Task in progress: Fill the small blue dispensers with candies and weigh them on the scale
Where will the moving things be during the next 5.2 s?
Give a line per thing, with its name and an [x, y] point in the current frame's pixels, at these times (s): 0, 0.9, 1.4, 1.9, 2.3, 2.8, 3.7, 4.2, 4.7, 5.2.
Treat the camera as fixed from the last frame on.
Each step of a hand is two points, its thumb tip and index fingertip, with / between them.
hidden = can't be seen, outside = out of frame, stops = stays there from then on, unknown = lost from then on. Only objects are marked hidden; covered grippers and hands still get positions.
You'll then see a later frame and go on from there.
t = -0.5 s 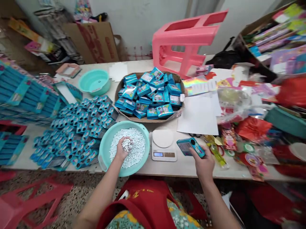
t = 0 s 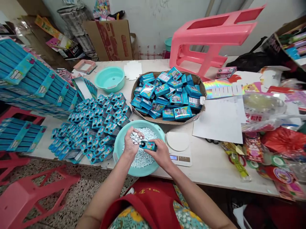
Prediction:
small blue candy dispenser: [148, 146] [142, 146] [151, 147] [155, 142] [148, 146] [144, 147] [147, 148] [146, 148] [161, 146] [181, 136]
handful of white candies: [135, 137] [133, 141] [134, 142] [134, 143] [135, 143] [135, 140] [139, 143] [142, 142] hidden hidden
left hand: [133, 128]/[135, 133] [134, 129]/[135, 134] [134, 124]/[137, 126] unknown
right hand: [145, 149]/[149, 142] [137, 148]/[142, 141] [147, 149]/[152, 142] [152, 145]/[155, 138] [145, 148]/[148, 143] [140, 151]/[143, 145] [143, 151]/[146, 144] [142, 152]/[145, 145] [159, 150]/[164, 142] [180, 137]/[186, 134]

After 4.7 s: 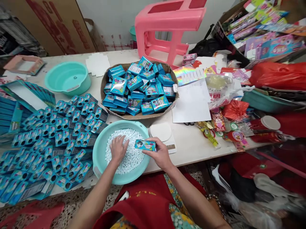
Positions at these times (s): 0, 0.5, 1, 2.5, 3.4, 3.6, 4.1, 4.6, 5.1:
small blue candy dispenser: [145, 146] [162, 129] stops
small blue candy dispenser: hidden hidden [149, 92] [129, 153] [127, 150] [127, 151] [132, 146] [137, 140] [131, 147]
left hand: [129, 141]/[126, 137] [140, 149]/[139, 150] [141, 157]/[143, 147] [117, 139]/[118, 142] [116, 135]/[119, 138] [116, 135]/[119, 138] [115, 133]/[119, 133] [141, 162]/[140, 156] [120, 144]/[120, 146]
right hand: [143, 152]/[147, 141] [162, 130]/[166, 125] [151, 99]/[149, 90] [129, 156]/[128, 147] [125, 152]/[128, 145] [124, 154]/[128, 145] [130, 151]/[136, 140] [137, 141]/[142, 136] [130, 151]/[132, 143]

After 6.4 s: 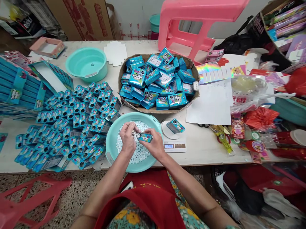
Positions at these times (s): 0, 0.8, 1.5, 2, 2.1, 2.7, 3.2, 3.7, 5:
small blue candy dispenser: [175, 127] [175, 127] [175, 127] [175, 127] [175, 127] [154, 135] [152, 135] [180, 126] [179, 127]
small blue candy dispenser: [145, 137] [142, 139] [197, 149] [206, 143] stops
handful of white candies: [136, 134] [136, 135] [137, 136] [138, 137] [135, 134] [138, 128] [138, 127] hidden hidden
left hand: [134, 123]/[136, 127] [135, 124]/[136, 127] [141, 140]/[138, 137] [137, 130]/[137, 132] [134, 127]/[135, 130] [136, 114]/[138, 124] [134, 112]/[136, 124] [142, 135]/[140, 132] [143, 130]/[144, 131]
right hand: [141, 141]/[144, 134] [140, 142]/[143, 135] [200, 151]/[209, 147] [201, 139]/[213, 137] [188, 135]/[198, 129] [154, 139]/[158, 132] [152, 139]/[156, 131] [181, 128]/[185, 124] [179, 130]/[183, 125]

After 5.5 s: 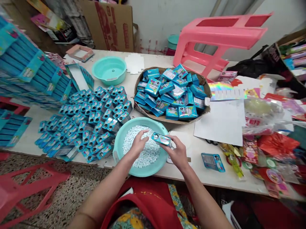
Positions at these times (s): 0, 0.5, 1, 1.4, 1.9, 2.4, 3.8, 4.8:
small blue candy dispenser: [162, 140] [88, 143] [84, 114] [125, 82] [127, 91] stops
small blue candy dispenser: [213, 162] [213, 162] [213, 162] [213, 162] [215, 159] [183, 138] [157, 144] [185, 139]
left hand: [149, 136]/[150, 130] [86, 146]/[81, 140] [84, 116]/[79, 111] [126, 85]/[122, 79] [132, 104]/[131, 103] [152, 158]/[150, 157] [154, 122]/[151, 130] [149, 132]/[147, 132]
right hand: [162, 144]/[165, 138] [161, 144]/[165, 136] [163, 145]/[166, 141] [204, 159]/[214, 155] [215, 156]/[222, 156] [186, 141]/[194, 135] [156, 147]/[159, 140] [187, 143]/[192, 137]

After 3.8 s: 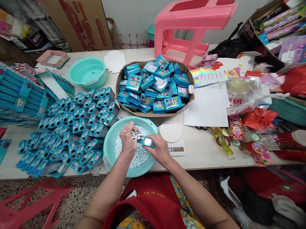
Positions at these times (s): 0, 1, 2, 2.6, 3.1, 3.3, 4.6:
small blue candy dispenser: [146, 142] [174, 131] [174, 130] [150, 138] [173, 130] stops
left hand: [133, 122]/[133, 130] [137, 132]/[136, 131] [139, 134]/[138, 135] [134, 127]/[138, 128] [140, 136]/[140, 133] [144, 133]/[144, 131] [144, 145]/[145, 143]
right hand: [143, 146]/[145, 138] [175, 135]/[179, 128] [174, 133]/[178, 129] [148, 140]/[149, 133] [172, 133]/[176, 129] [174, 134]/[179, 127] [208, 142]/[210, 142]

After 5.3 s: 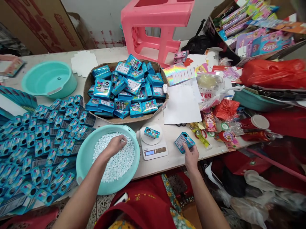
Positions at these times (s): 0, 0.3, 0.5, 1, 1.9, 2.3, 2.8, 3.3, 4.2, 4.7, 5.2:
small blue candy dispenser: [152, 133] [152, 133] [152, 133] [149, 133] [78, 104] [77, 110] stops
small blue candy dispenser: [185, 142] [187, 143] [188, 144] [184, 144] [164, 144] [135, 160] [133, 161] [116, 165] [113, 159] [112, 160] [119, 152]
left hand: [128, 142]/[128, 143] [148, 132]/[151, 132] [148, 130]/[153, 130] [145, 136]/[146, 131] [83, 105]/[77, 105] [115, 155]/[111, 149] [124, 163]/[125, 161] [95, 153]/[99, 153] [96, 147]/[100, 145] [96, 148]/[100, 145] unknown
right hand: [184, 144]/[186, 143] [186, 145]/[188, 144] [188, 145]/[189, 144] [182, 144]/[186, 146] [161, 147]/[167, 142] [135, 162]/[138, 156] [131, 162]/[136, 154] [113, 169]/[115, 160] [109, 166]/[111, 157] [109, 165]/[111, 155] [117, 157]/[120, 148]

